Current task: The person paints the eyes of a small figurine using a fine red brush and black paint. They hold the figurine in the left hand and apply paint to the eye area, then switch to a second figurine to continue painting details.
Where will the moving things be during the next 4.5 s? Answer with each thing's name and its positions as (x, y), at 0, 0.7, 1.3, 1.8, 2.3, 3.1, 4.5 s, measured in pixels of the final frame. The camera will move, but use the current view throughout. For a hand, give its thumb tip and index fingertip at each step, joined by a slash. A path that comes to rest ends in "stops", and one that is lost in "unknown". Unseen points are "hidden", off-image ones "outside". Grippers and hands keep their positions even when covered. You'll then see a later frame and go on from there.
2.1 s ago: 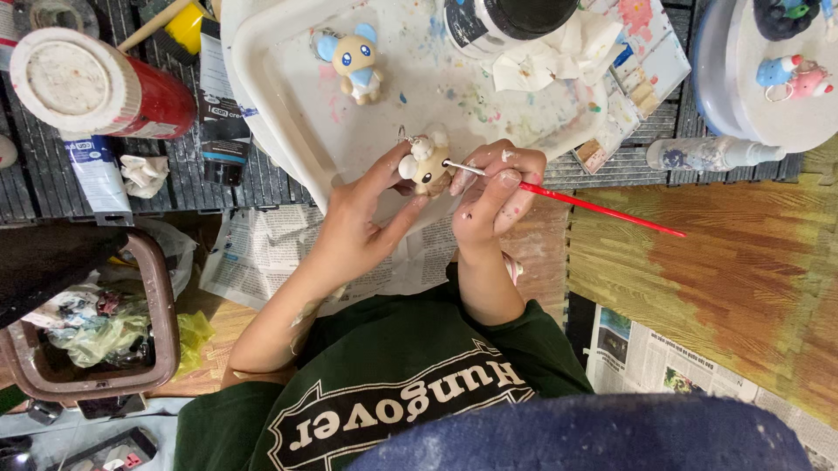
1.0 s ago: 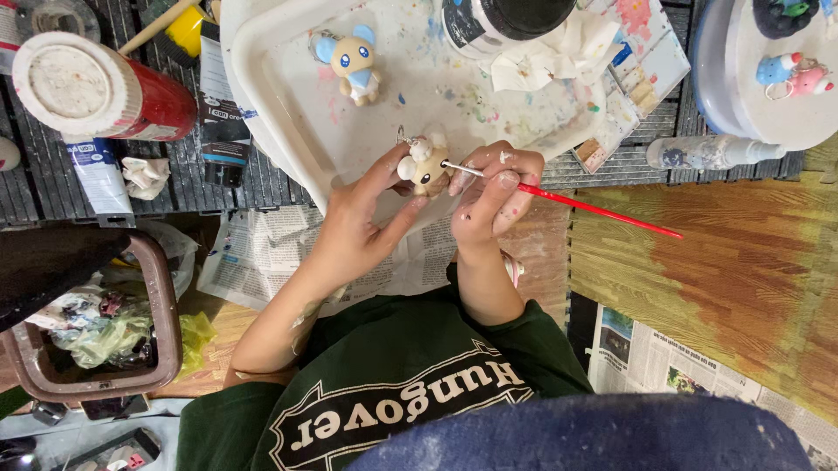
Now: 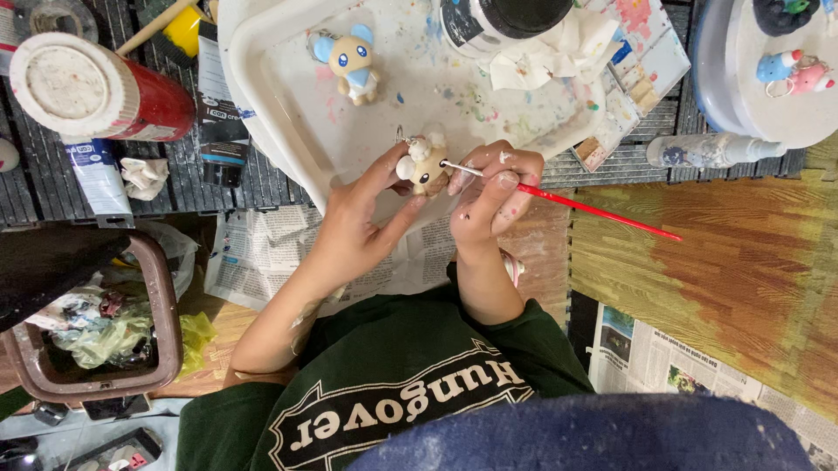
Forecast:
beige figurine keychain with white ears: (424, 166) (425, 164) (415, 165) (401, 167) (396, 163) (394, 166) (412, 167)
fine red paintbrush: (562, 200) (564, 199) (598, 186) (661, 192) (654, 187) (641, 190) (638, 180)
left hand: (423, 204)/(410, 141) (417, 201)/(404, 139) (414, 193)/(402, 141) (401, 196)/(388, 139) (396, 193)/(383, 138) (396, 195)/(382, 139) (415, 199)/(398, 140)
right hand: (510, 175)/(494, 164) (543, 161)/(538, 153) (571, 167)/(568, 164) (651, 160)/(649, 164) (639, 148)/(644, 148) (620, 151)/(633, 153) (628, 169)/(615, 161)

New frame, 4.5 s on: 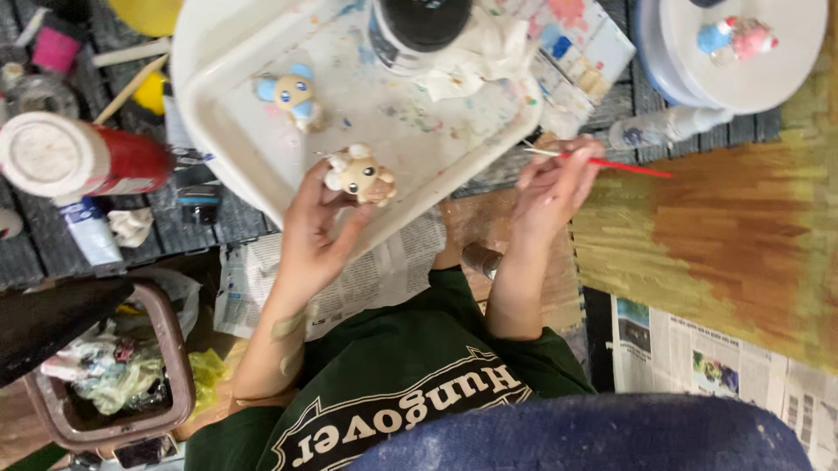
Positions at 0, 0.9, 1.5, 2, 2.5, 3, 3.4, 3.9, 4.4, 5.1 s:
fine red paintbrush: (596, 161) (515, 211) stops
left hand: (369, 208)/(344, 155) (383, 223)/(347, 159) stops
right hand: (584, 152)/(571, 146) (443, 192)/(438, 179) (443, 194)/(436, 180) (443, 191)/(436, 178) stops

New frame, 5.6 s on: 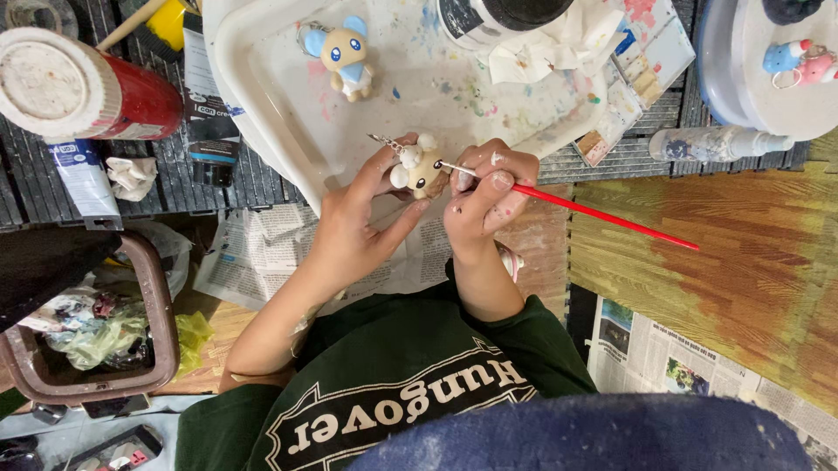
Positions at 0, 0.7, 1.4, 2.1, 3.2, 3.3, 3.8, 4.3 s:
beige figurine keychain with white ears: (420, 169) (421, 169) (415, 169) (399, 168) (400, 173) (409, 174) (421, 190) (421, 189)
fine red paintbrush: (568, 204) (569, 205) (651, 199) (682, 151) (688, 188) (660, 202) (578, 223) (576, 228)
left hand: (425, 206)/(401, 135) (425, 207)/(401, 136) (417, 201)/(398, 135) (401, 199)/(384, 133) (404, 204)/(382, 139) (412, 207)/(394, 143) (427, 225)/(405, 161) (425, 227)/(403, 159)
right hand: (502, 177)/(488, 163) (503, 177)/(489, 165) (647, 167)/(634, 156) (638, 124)/(634, 133) (651, 145)/(642, 147) (631, 163)/(621, 165) (509, 202)/(495, 185) (503, 202)/(490, 188)

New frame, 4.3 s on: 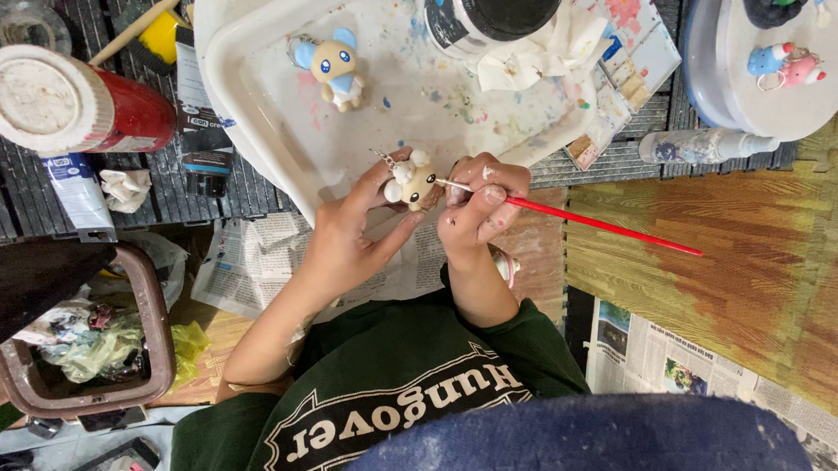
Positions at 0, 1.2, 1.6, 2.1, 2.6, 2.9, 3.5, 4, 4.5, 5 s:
beige figurine keychain with white ears: (414, 182) (414, 182) (414, 183) (413, 183) (414, 183) (414, 182) (414, 182) (415, 184) (399, 178) (379, 172)
fine red paintbrush: (567, 216) (568, 215) (569, 213) (568, 214) (571, 212) (569, 216) (569, 217) (586, 200) (649, 209) (666, 143)
left hand: (419, 220)/(395, 152) (420, 219)/(399, 151) (419, 220)/(399, 151) (418, 220)/(399, 151) (420, 220)/(397, 152) (418, 221)/(396, 154) (419, 218)/(396, 153) (416, 216)/(395, 151) (405, 212)/(383, 143) (386, 206)/(361, 139)
right hand: (495, 192)/(482, 179) (488, 189)/(477, 174) (492, 188)/(478, 175) (489, 188)/(478, 175) (494, 190)/(481, 177) (491, 192)/(478, 179) (487, 191)/(476, 178) (563, 186)/(534, 181) (614, 166)/(617, 172) (623, 121)/(628, 128)

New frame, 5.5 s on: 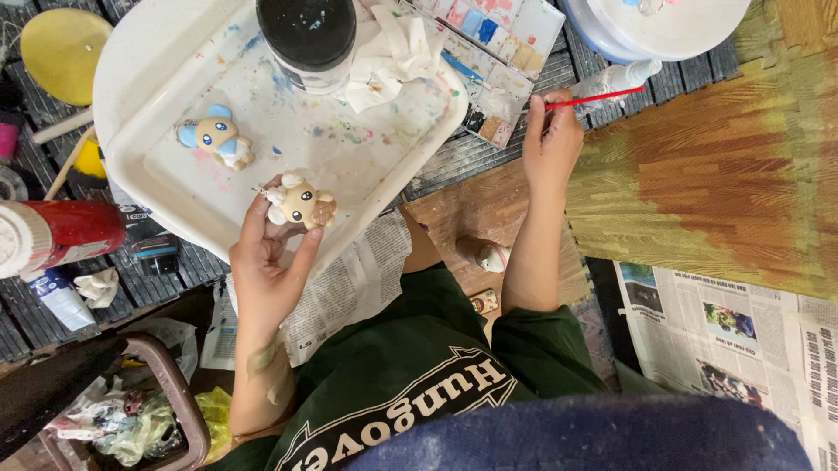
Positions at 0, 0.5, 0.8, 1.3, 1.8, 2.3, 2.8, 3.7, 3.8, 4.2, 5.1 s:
beige figurine keychain with white ears: (300, 203) (302, 204) (303, 205) (326, 203) (321, 210) stops
fine red paintbrush: (576, 101) (559, 97) (557, 91) (499, 230) (444, 237) (452, 250) stops
left hand: (316, 230)/(273, 179) (320, 232)/(279, 179) (320, 232)/(279, 180) (343, 230)/(306, 182) (344, 242)/(290, 190) stops
right hand: (533, 86)/(540, 92) (520, 84)/(525, 88) (523, 91)/(529, 94) (441, 202)/(452, 197) (391, 229)/(381, 216) (391, 228)/(385, 219) (386, 226)/(382, 221) (389, 223)/(384, 221) (390, 224)/(384, 220) (392, 223)/(387, 221) (399, 227)/(389, 220)

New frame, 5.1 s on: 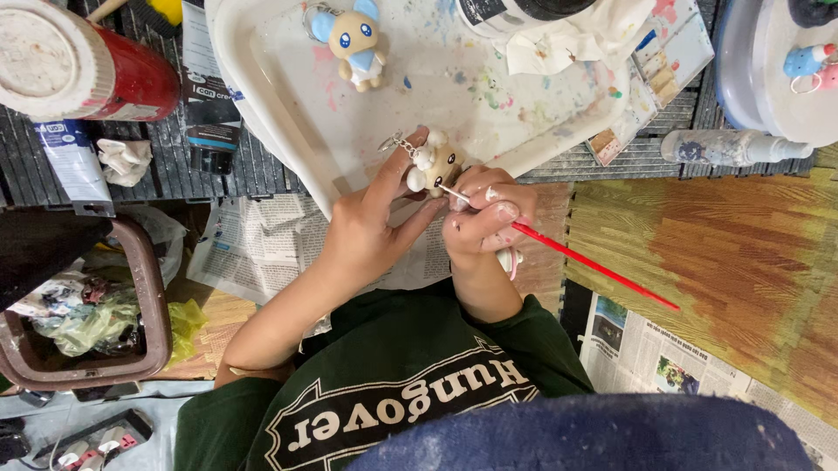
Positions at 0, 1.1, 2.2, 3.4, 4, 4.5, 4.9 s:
beige figurine keychain with white ears: (436, 165) (436, 166) (437, 167) (416, 160) (417, 159) (426, 162) (433, 177)
fine red paintbrush: (558, 246) (561, 243) (563, 243) (695, 191) (693, 142) (618, 230) (564, 239)
left hand: (442, 205)/(414, 132) (444, 207)/(415, 131) (443, 206)/(416, 133) (415, 192)/(397, 125) (413, 194)/(394, 127) (427, 199)/(404, 128) (435, 216)/(406, 149)
right hand: (507, 206)/(489, 194) (507, 200)/(489, 193) (510, 199)/(489, 193) (657, 151)/(661, 156) (647, 120)/(652, 130) (576, 179)/(577, 193) (520, 219)/(494, 199)

